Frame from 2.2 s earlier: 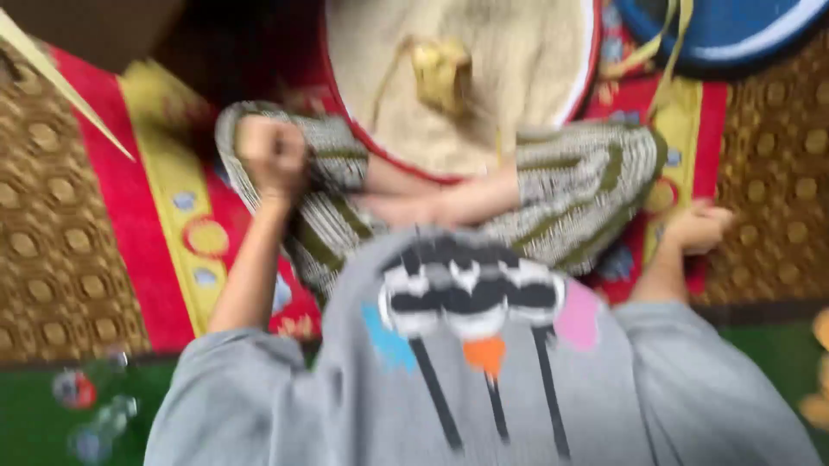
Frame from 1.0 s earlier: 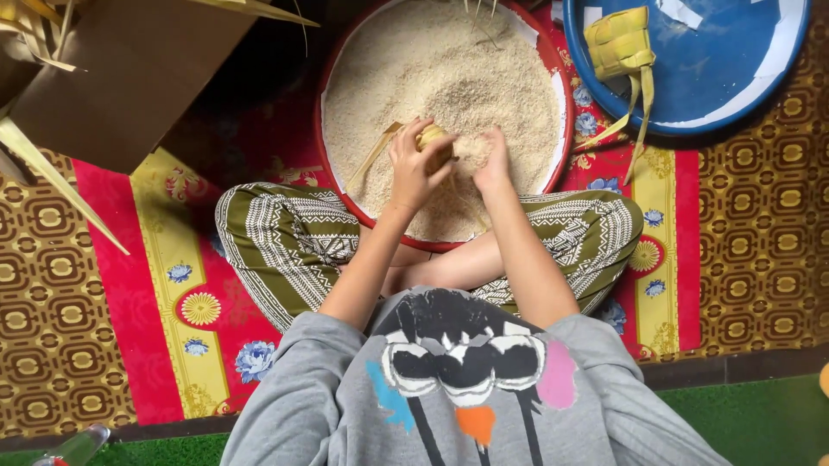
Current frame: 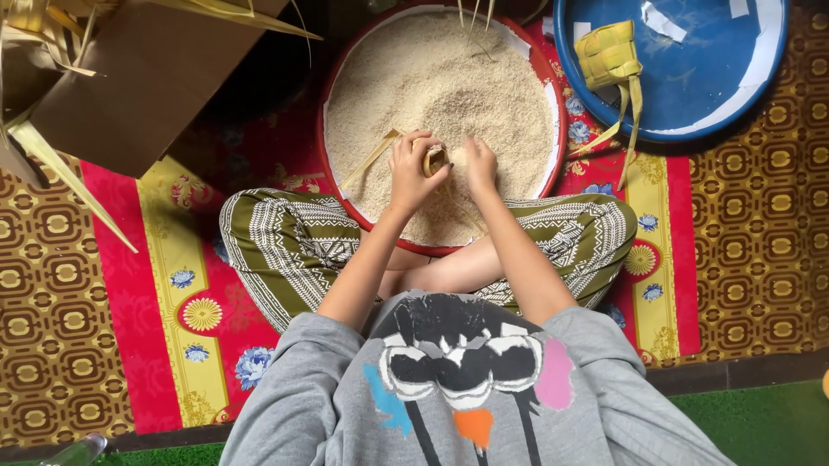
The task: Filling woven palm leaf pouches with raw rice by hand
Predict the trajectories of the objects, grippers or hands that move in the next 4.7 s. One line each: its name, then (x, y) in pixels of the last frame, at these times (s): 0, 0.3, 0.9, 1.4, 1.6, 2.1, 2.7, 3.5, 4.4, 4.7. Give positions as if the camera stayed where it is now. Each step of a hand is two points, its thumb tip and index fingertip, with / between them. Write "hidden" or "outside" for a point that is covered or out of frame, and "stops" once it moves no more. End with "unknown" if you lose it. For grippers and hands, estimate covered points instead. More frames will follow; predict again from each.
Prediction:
right hand: (465, 137)/(464, 144) (492, 99)/(479, 124) (451, 153)/(461, 158) (482, 93)/(474, 121) (462, 139)/(477, 145) (491, 117)/(479, 140) (449, 151)/(459, 155) (451, 156)/(461, 145) (450, 156)/(465, 157) (468, 139)/(458, 145)

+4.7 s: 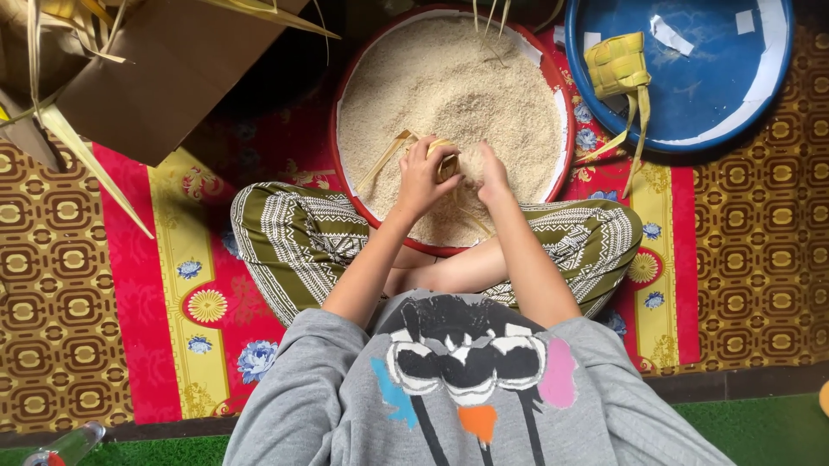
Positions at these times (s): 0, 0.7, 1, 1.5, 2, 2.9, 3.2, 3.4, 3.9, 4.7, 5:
right hand: (480, 142)/(469, 148) (457, 162)/(467, 165) (490, 118)/(485, 147) (458, 167)/(473, 171) (494, 116)/(486, 141) (479, 151)/(474, 154) (486, 155)/(485, 161) (476, 158)/(486, 157) (469, 160)/(471, 168) (471, 161)/(487, 158) (478, 145)/(467, 149)

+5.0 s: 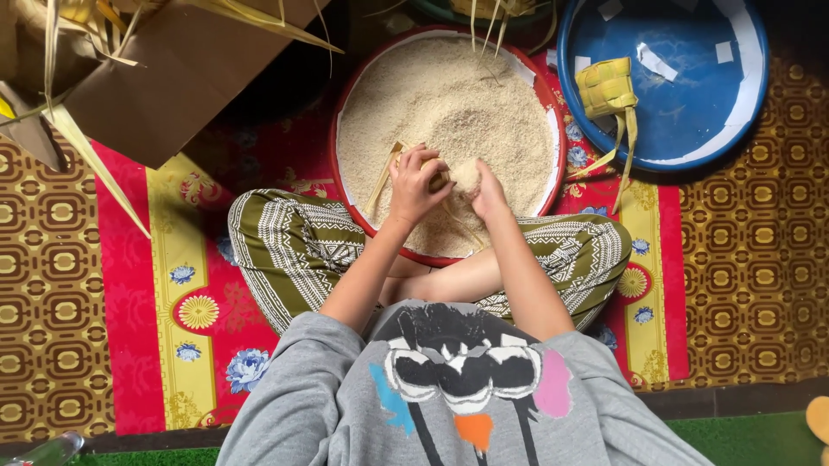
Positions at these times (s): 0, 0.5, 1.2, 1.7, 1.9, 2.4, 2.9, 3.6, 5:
woven palm leaf pouch: (434, 176) (434, 175) (435, 173) (438, 165) stops
left hand: (452, 185)/(444, 171) (453, 187)/(446, 172) (453, 182)/(443, 167) (455, 170)/(446, 162) (453, 172)/(445, 164) (460, 167)/(450, 158) (461, 172)/(451, 164) stops
right hand: (476, 158)/(466, 162) (471, 137)/(469, 150) (478, 140)/(468, 141) (459, 134)/(467, 136) (463, 140)/(479, 136) (500, 95)/(478, 104) (459, 119)/(466, 127) (486, 99)/(476, 124) unknown

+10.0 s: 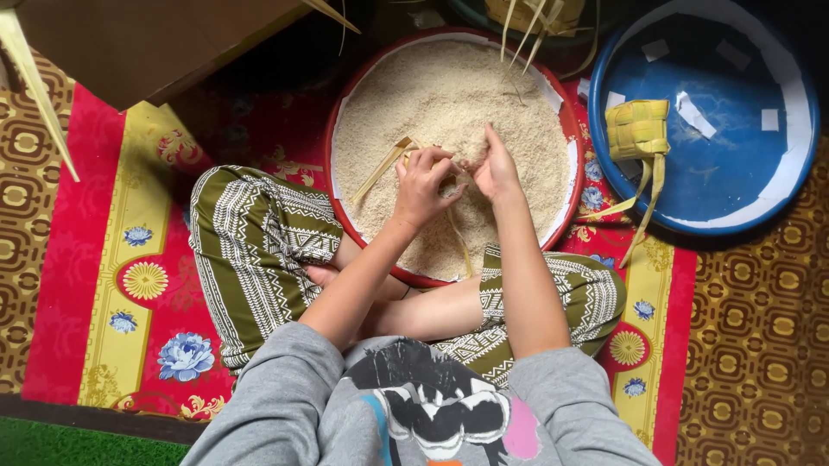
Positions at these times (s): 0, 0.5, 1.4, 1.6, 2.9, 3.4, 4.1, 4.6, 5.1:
left hand: (463, 186)/(454, 175) (463, 189)/(455, 176) (465, 191)/(456, 175) (466, 188)/(456, 175) (464, 183)/(452, 172) (457, 172)/(451, 167) (456, 172)/(441, 144) (407, 176)/(404, 176) (413, 178)/(408, 177)
right hand: (486, 123)/(471, 130) (473, 150)/(487, 159) (460, 168)/(471, 168) (463, 159)/(466, 160) (473, 127)/(467, 127) (468, 159)/(476, 162) (464, 161)/(471, 165) (474, 164)/(470, 156) (474, 161)/(472, 164)

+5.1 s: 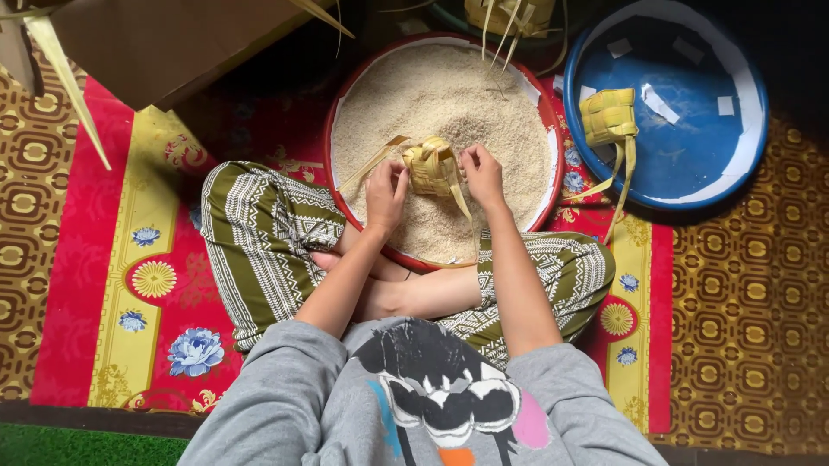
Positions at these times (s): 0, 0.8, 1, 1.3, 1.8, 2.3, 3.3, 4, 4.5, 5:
woven palm leaf pouch: (430, 167) (432, 165) (433, 164) (442, 155) (610, 117) (631, 159) (636, 167) stops
left hand: (408, 170)/(404, 169) (443, 142)/(433, 134) (439, 139)/(440, 133) (398, 153)/(395, 148) (382, 159)/(380, 158) (363, 152)/(371, 159) (284, 162)/(287, 156) (325, 158)/(297, 158) (369, 81)/(356, 55) (455, 141)/(452, 111)
right hand: (464, 153)/(461, 157) (430, 148)/(432, 131) (415, 170)/(433, 141) (430, 163)/(446, 133) (602, 106)/(633, 95) (623, 170)/(646, 141) (585, 251)/(590, 242) (567, 250)/(571, 236) (515, 201)/(515, 203) (623, 201)/(642, 196)

